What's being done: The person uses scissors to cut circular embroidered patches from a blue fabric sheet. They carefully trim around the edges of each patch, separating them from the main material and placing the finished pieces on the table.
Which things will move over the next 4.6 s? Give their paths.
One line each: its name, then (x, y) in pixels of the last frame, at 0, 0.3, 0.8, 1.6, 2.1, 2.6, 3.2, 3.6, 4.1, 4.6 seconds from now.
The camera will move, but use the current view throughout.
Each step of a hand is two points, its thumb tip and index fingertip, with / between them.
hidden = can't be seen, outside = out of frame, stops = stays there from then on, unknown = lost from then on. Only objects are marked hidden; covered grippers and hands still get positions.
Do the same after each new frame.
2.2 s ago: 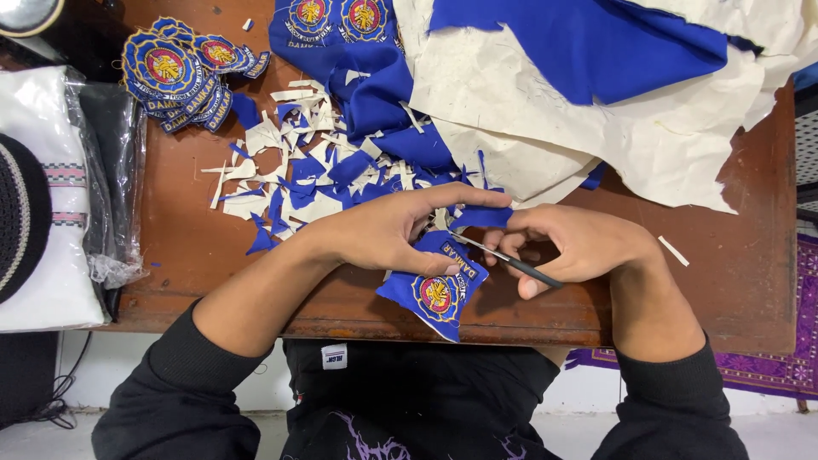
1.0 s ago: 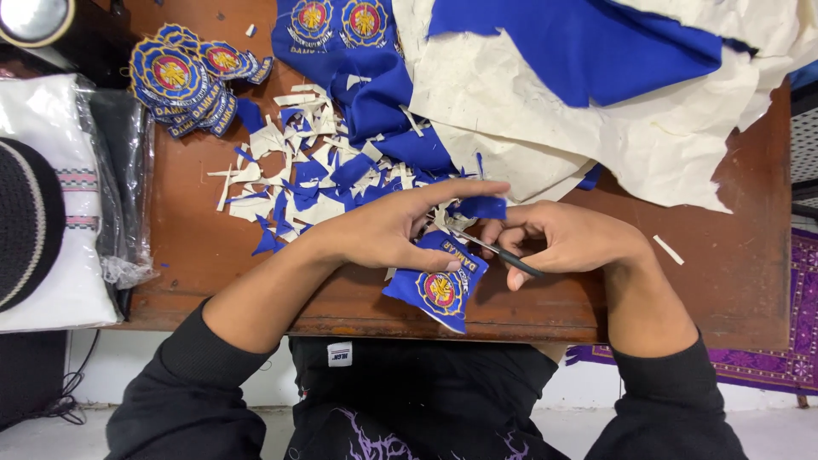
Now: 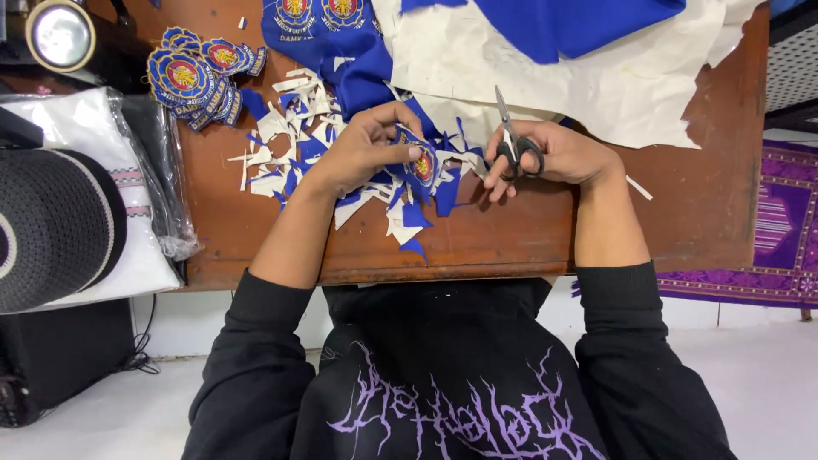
black-handled scissors: (513, 143) (512, 144) (503, 142) (537, 27) (526, 10) (505, 19) (503, 20) (502, 17) (510, 54) (491, 72)
blue fabric piece with one embroidered emblem: (421, 164) (420, 153) (430, 92) (408, 35) (446, 43) (468, 68) (473, 84) (472, 86) (446, 45) (428, 44)
left hand: (421, 149)/(425, 129) (418, 134)/(407, 129) (433, 100)/(430, 79) (406, 31)/(409, 28) (451, 62)/(445, 53) (460, 79)/(458, 95) (464, 75)/(464, 80) (466, 78)/(474, 76) (459, 63)/(450, 40) (442, 68)/(425, 29)
right hand: (522, 162)/(488, 156) (515, 170)/(487, 157) (505, 163)/(473, 156) (538, 37)/(549, 25) (499, 65)/(482, 72) (482, 90)/(483, 98) (484, 66)/(478, 68) (479, 68)/(479, 72) (545, 37)/(535, 65) (508, 85)/(484, 65)

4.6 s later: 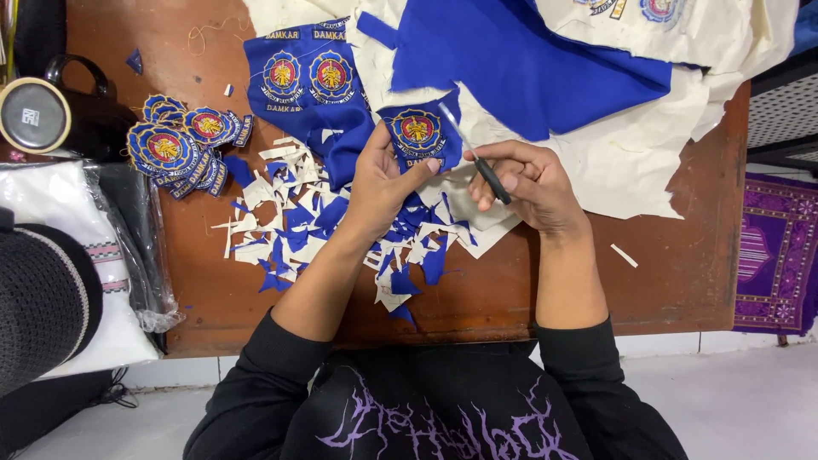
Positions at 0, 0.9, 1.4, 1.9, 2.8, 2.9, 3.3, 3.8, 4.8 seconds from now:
black-handled scissors: (481, 165) (467, 217) (482, 215) (454, 266) (433, 262) (432, 262) (436, 265) (450, 261) (445, 261)
blue fabric piece with one embroidered emblem: (418, 133) (409, 133) (383, 165) (391, 187) (375, 184) (378, 184) (385, 191) (400, 194) (397, 195)
left hand: (432, 157)/(416, 117) (441, 165)/(424, 142) (417, 181)/(410, 185) (414, 208)/(414, 221) (398, 206)/(397, 214) (400, 209)/(400, 216) (406, 212)/(407, 224) (421, 218)/(421, 235) (427, 222)/(420, 240)
right hand: (498, 181)/(474, 154) (478, 253)/(443, 220) (466, 232)/(463, 195) (448, 283)/(434, 251) (426, 274)/(427, 244) (426, 274)/(427, 244) (428, 278)/(427, 247) (449, 270)/(434, 246) (441, 271)/(426, 246)

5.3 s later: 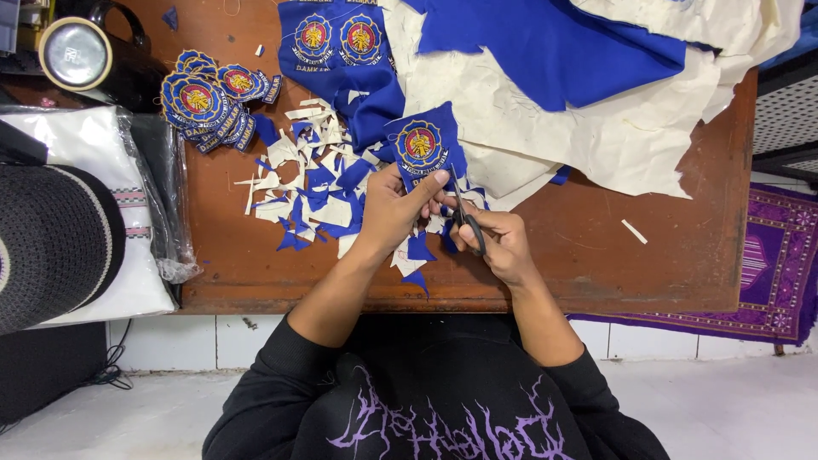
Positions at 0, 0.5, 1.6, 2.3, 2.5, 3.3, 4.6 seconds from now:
blue fabric piece with one embroidered emblem: (422, 144) (421, 145) (420, 144) (420, 144) (419, 144) (423, 146) (439, 134)
left hand: (445, 170)/(439, 193) (445, 169)/(441, 195) (445, 169)/(439, 195) (445, 170)/(438, 194) (445, 169)/(438, 193) (447, 174)/(439, 191) (430, 165)/(429, 174)

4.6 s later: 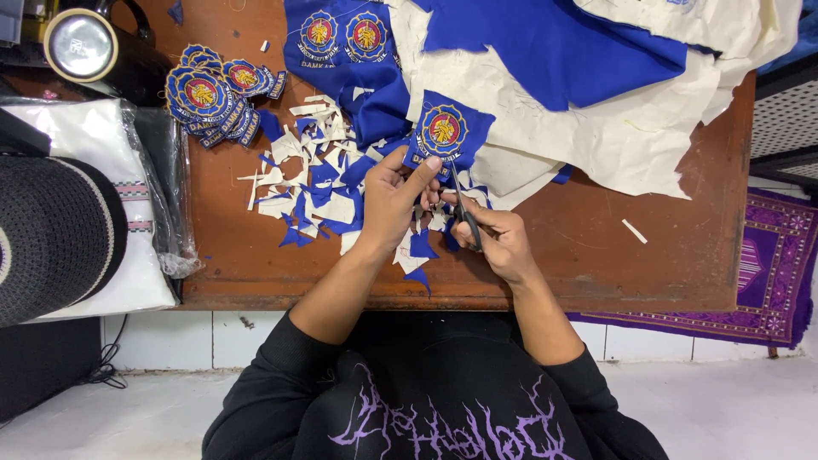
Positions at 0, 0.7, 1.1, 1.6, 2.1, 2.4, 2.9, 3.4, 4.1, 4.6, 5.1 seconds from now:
black-handled scissors: (464, 212) (462, 222) (476, 221) (459, 236) (458, 235) (456, 233) (457, 230) (471, 237) (451, 188) (453, 190) (458, 187)
blue fabric piece with one embroidered emblem: (445, 130) (454, 143) (470, 147) (468, 159) (470, 167) (470, 165) (471, 162) (485, 177) (458, 117) (451, 114) (443, 133)
left hand: (436, 161)/(434, 170) (427, 159)/(428, 179) (446, 170)/(443, 191) (435, 174)/(440, 185) (434, 174)/(433, 187) (434, 171)/(434, 186) (434, 171)/(437, 185) (452, 180)/(452, 193) (423, 125)/(426, 144) (420, 136)/(427, 141) (428, 138)/(429, 146)
right hand: (458, 224)/(446, 198) (457, 233)/(446, 207) (466, 230)/(458, 203) (447, 245)/(443, 214) (448, 246)/(452, 213) (447, 246)/(448, 213) (448, 243)/(447, 212) (462, 248)/(455, 219) (446, 202)/(438, 169) (447, 199)/(436, 170) (463, 206)/(440, 183)

